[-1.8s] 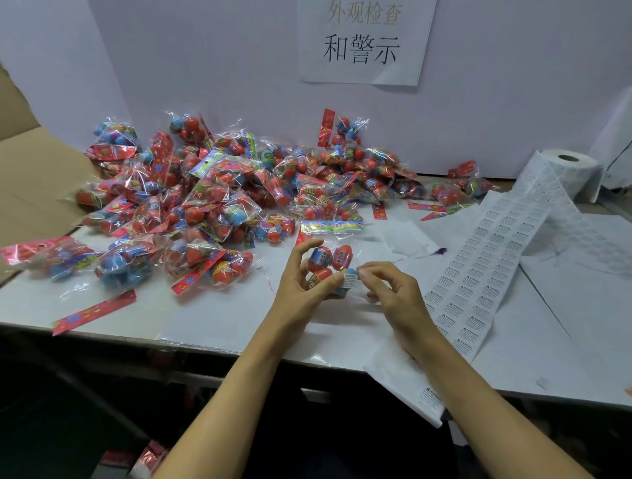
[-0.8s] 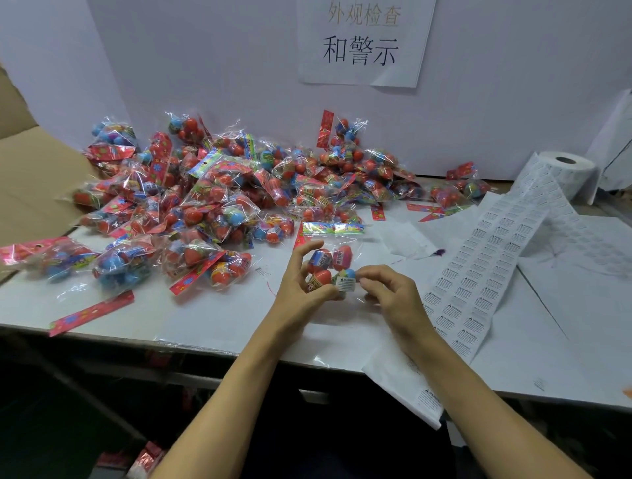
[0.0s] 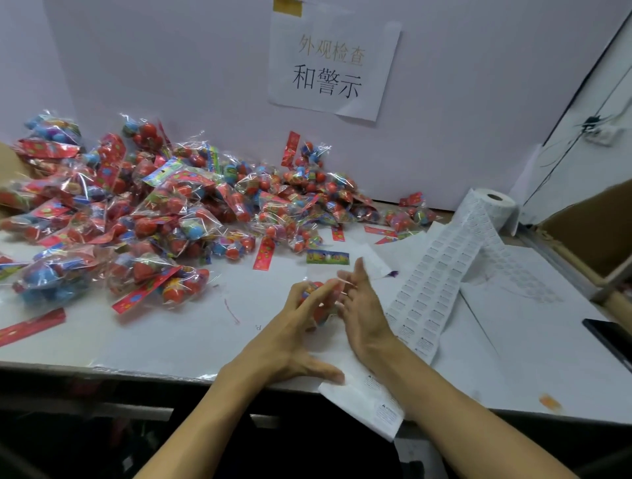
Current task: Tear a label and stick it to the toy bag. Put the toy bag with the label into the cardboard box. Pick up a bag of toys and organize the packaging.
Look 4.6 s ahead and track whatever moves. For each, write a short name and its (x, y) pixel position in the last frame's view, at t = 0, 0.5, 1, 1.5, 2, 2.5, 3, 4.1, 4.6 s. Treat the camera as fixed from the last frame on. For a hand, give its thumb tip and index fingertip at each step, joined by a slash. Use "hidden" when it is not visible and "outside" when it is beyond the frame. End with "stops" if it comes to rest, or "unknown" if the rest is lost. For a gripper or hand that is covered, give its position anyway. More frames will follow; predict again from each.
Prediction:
clear bag of toy eggs: (318, 296) (324, 297) (344, 292) (589, 355) hidden hidden hidden hidden hidden
clear bag of toy eggs: (193, 227) (193, 227) (193, 227) (193, 227) (193, 227) (193, 227) (204, 222) (308, 296) (287, 278)
left hand: (345, 374)/(336, 275) (353, 379)/(327, 272) (345, 359)/(330, 267) (370, 341)/(365, 310) (353, 318)/(351, 311) (329, 302)/(328, 308) (230, 246)/(221, 232) (308, 286)/(313, 282) (283, 276)/(277, 265)
right hand: (349, 259)/(326, 281) (325, 291)/(325, 286) (349, 286)/(356, 282) (617, 333)/(591, 332) (464, 287)/(460, 293) (326, 286)/(322, 287) (331, 281)/(326, 284) (322, 279)/(327, 274) (325, 275)/(317, 296)

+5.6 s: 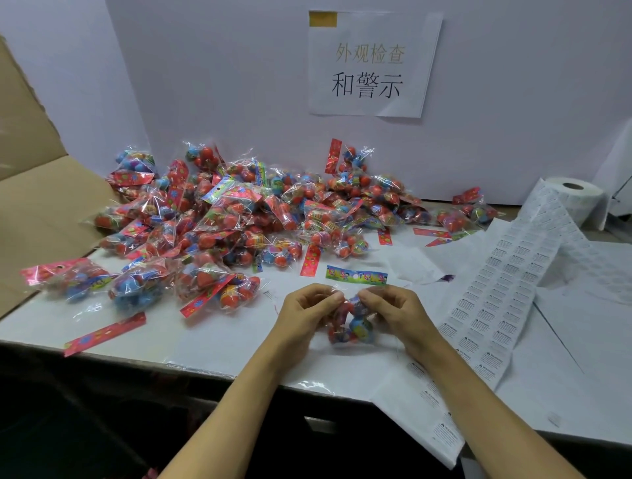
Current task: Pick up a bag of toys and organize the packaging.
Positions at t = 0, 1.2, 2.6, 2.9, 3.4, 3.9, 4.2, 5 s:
clear bag of toy eggs: (352, 314) (356, 320) (358, 286) (357, 296) (357, 299) (358, 299) (358, 299) (341, 284)
left hand: (348, 295)/(346, 298) (343, 295)/(349, 300) (341, 296)/(344, 282) (340, 297)/(334, 279) (340, 299)/(335, 281) (341, 299)/(333, 281) (341, 299)/(334, 284) (358, 316)/(346, 279)
right hand: (358, 292)/(354, 297) (360, 297)/(358, 305) (355, 307)/(356, 285) (375, 296)/(359, 285) (373, 289)/(360, 287) (375, 288)/(360, 288) (375, 288)/(360, 287) (366, 289)/(359, 291)

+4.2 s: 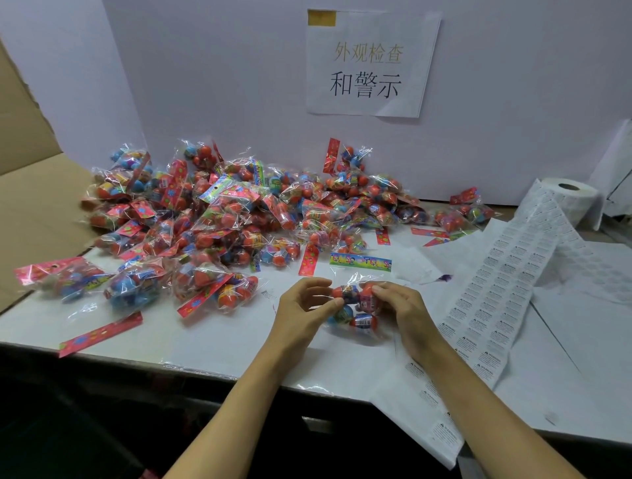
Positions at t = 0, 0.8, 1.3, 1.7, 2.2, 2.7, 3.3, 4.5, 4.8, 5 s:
clear bag of toy eggs: (357, 299) (339, 284) (338, 283) (338, 283) (357, 272) (352, 277) (356, 269) (339, 282) (335, 283) (340, 290)
left hand: (340, 299)/(332, 283) (357, 316)/(344, 279) (330, 290)/(334, 281) (334, 288)/(334, 277) (354, 305)/(341, 264) (349, 311)/(347, 293) (336, 290)/(348, 284) (317, 272)/(335, 279) (324, 278)/(326, 279) (334, 289)/(334, 283)
right hand: (374, 288)/(359, 287) (364, 289)/(358, 290) (361, 292)/(361, 286) (358, 294)/(355, 292) (356, 304)/(351, 299) (354, 306)/(350, 304) (369, 282)/(354, 298) (365, 287)/(344, 307) (368, 287)/(345, 310) (384, 270)/(348, 297)

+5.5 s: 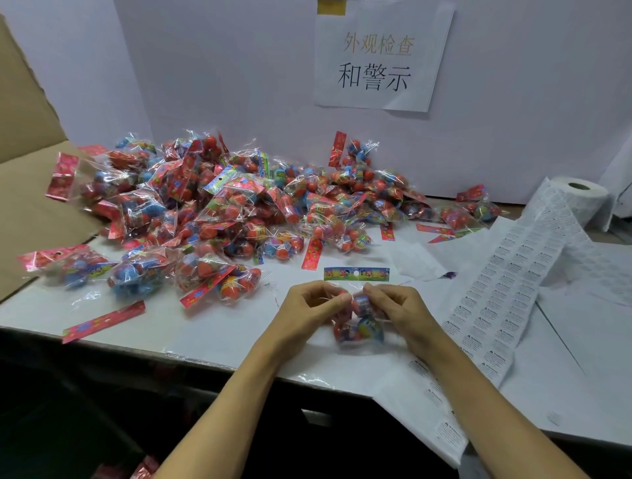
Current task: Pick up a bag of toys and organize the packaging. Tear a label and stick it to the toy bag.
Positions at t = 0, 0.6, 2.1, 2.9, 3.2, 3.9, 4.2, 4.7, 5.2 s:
clear bag of toy eggs: (357, 312) (357, 318) (331, 276) stops
long white strip of labels: (497, 301) (497, 301) (510, 297) (477, 270) (477, 271) (473, 266) (468, 265) stops
left hand: (349, 295)/(350, 300) (348, 295)/(349, 301) (406, 380)/(393, 353) (378, 322)/(369, 302) (383, 322)/(375, 295) (380, 315)/(366, 289) (383, 321)/(372, 278) (379, 333)/(376, 293) (382, 333)/(378, 289)
right hand: (363, 285)/(355, 298) (360, 294)/(353, 303) (466, 234)/(430, 234) (395, 314)/(398, 311) (390, 322)/(390, 319) (403, 321)/(410, 312) (389, 321)/(392, 313) (387, 326)/(389, 324) (398, 318)/(404, 328)

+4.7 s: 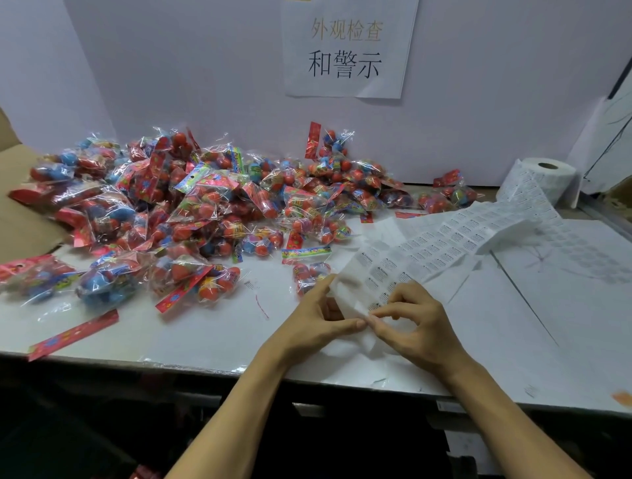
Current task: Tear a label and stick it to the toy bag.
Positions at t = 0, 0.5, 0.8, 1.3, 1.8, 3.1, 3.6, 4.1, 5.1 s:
clear bag of toy eggs: (309, 272) (309, 272) (309, 272) (309, 272) (309, 272) (329, 274) (330, 271) (326, 270) (319, 270)
long white strip of labels: (439, 247) (439, 249) (445, 254) (446, 260) stops
small white label: (373, 311) (377, 307) (454, 268) (373, 283) (347, 288) (376, 224) (380, 219) (355, 280) (339, 289)
left hand: (361, 323)/(357, 283) (364, 323)/(358, 280) (365, 300)/(365, 284) (340, 275)/(356, 287) (343, 285)/(352, 290) (325, 260)/(327, 263) (342, 293)/(340, 270) (326, 285)/(330, 273) (339, 291)/(332, 266)
right hand: (369, 316)/(371, 313) (380, 307)/(386, 316) (456, 270)/(449, 283) (380, 278)/(383, 282) (353, 291)/(354, 282) (339, 263)/(369, 228) (346, 251)/(375, 224) (361, 282)/(361, 286) (345, 289)/(347, 294)

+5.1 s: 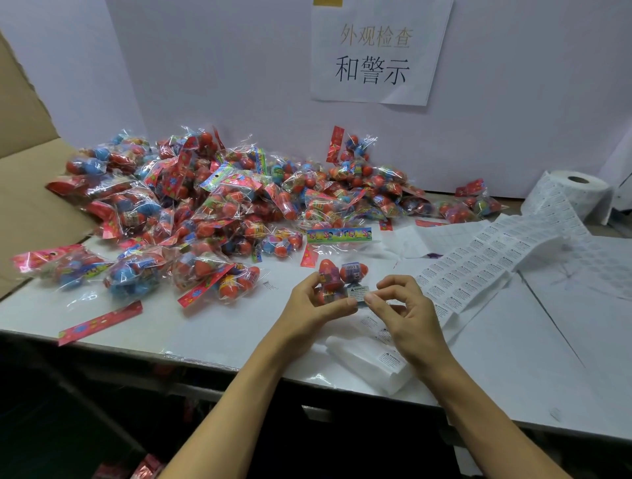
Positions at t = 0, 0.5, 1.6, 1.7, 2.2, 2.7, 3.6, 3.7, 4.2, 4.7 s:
clear bag of toy eggs: (341, 275) (337, 273) (341, 277) (342, 278) (339, 277) (340, 277) (343, 280) (343, 283) (345, 297) (362, 286)
small white label: (358, 294) (359, 294) (361, 297) (359, 298) (357, 297) (360, 298) (355, 305) (354, 307) (360, 318) (373, 310)
left hand: (359, 297)/(352, 271) (357, 291)/(354, 268) (353, 289)/(356, 271) (354, 289)/(356, 272) (349, 285)/(353, 272) (356, 289)/(356, 269) (355, 298)/(358, 275) (347, 274)/(350, 272) (337, 271)/(353, 282) (335, 264)/(350, 281)
right hand: (365, 295)/(366, 300) (360, 294)/(367, 302) (367, 288)/(368, 304) (364, 290)/(365, 304) (362, 298)/(363, 299) (366, 292)/(367, 298) (359, 294)/(359, 291) (359, 295)/(359, 293) (357, 278)/(353, 281) (373, 294)/(372, 283)

